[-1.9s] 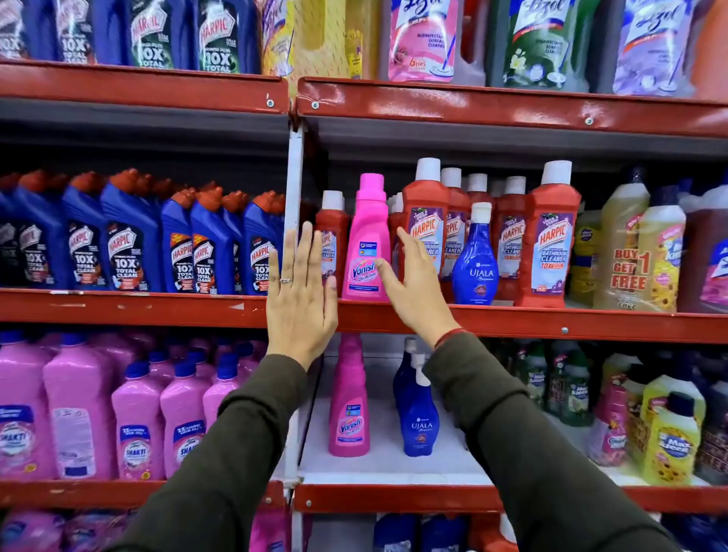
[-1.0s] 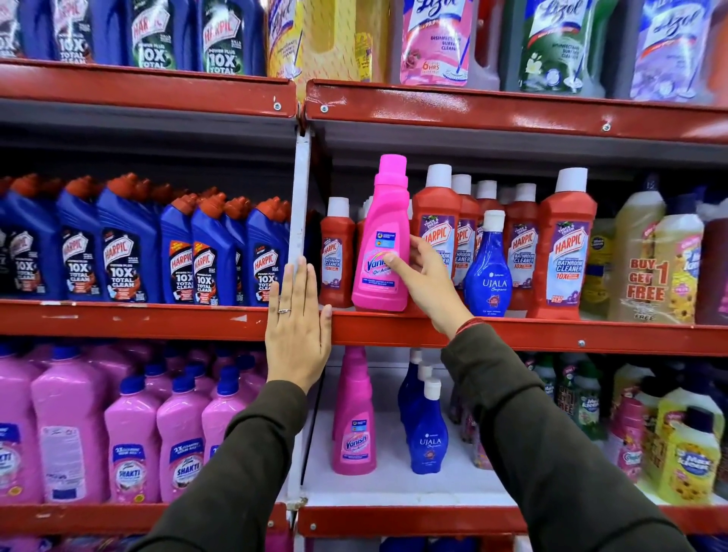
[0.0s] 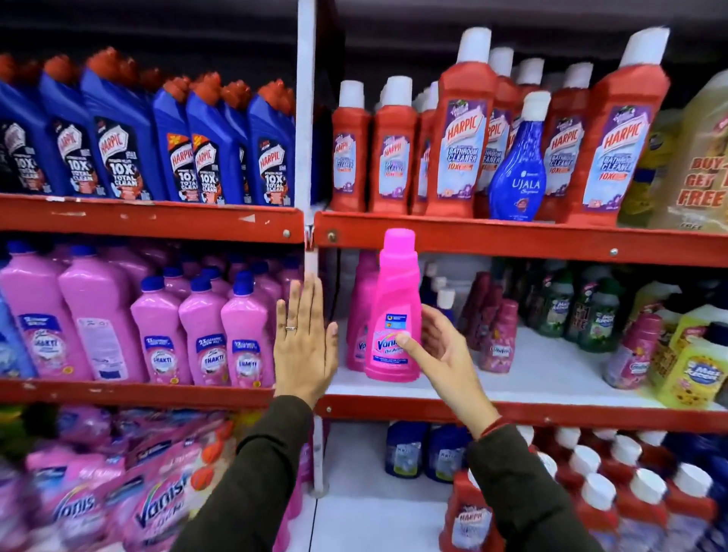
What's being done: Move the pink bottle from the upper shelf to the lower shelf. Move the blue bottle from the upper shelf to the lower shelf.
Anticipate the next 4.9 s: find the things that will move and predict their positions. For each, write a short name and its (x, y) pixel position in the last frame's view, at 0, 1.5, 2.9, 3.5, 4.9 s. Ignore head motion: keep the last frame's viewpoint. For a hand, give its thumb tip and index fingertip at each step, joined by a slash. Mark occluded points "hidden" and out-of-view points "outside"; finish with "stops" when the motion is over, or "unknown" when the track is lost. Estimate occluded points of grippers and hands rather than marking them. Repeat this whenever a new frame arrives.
pink Vanish bottle: (395, 312) (370, 342) stops
blue Ujala bottle: (521, 167) (521, 167) (524, 170) (547, 159) (450, 355)
left hand: (327, 319)/(309, 277) (329, 371)/(304, 336) (446, 217)/(433, 170) (447, 219)/(435, 172) (408, 375)/(393, 337)
right hand: (400, 337)/(407, 309) (380, 359)/(391, 337) (530, 182)/(540, 156) (555, 166)/(567, 139) (457, 363)/(458, 341)

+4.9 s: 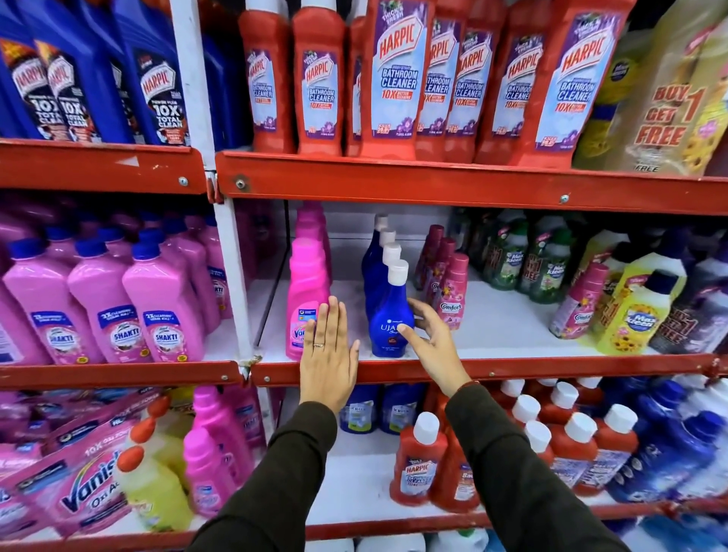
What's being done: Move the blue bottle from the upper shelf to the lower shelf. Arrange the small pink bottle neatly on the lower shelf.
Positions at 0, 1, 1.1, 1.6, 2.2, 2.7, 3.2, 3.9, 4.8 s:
blue Ujala bottle: (391, 318) (406, 306) stops
small pink Comfort bottle: (579, 303) (579, 303) (579, 303) (584, 299) (569, 303) (487, 310) (471, 313) stops
left hand: (351, 338)/(332, 300) (391, 341)/(376, 302) (399, 341)/(383, 301) (405, 341)/(390, 304) (405, 342)/(391, 304) (404, 341)/(391, 304) (404, 342)/(391, 304) (473, 324)/(444, 292) (462, 311)/(447, 303)
right hand: (401, 324)/(404, 300) (469, 324)/(479, 301) (504, 318)/(520, 297) (569, 301)/(596, 294) (562, 298)/(584, 293) (479, 303)/(498, 294) (457, 308)/(482, 298) (507, 307)/(476, 305) (501, 309)/(471, 307)

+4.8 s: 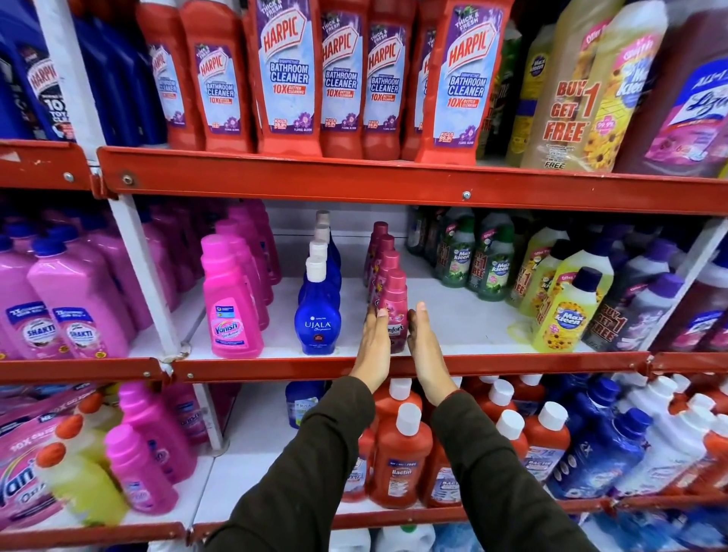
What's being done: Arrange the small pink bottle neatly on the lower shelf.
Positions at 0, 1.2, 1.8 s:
right hand: (417, 306)/(396, 305) (328, 300)/(315, 308) (261, 327)/(267, 314)

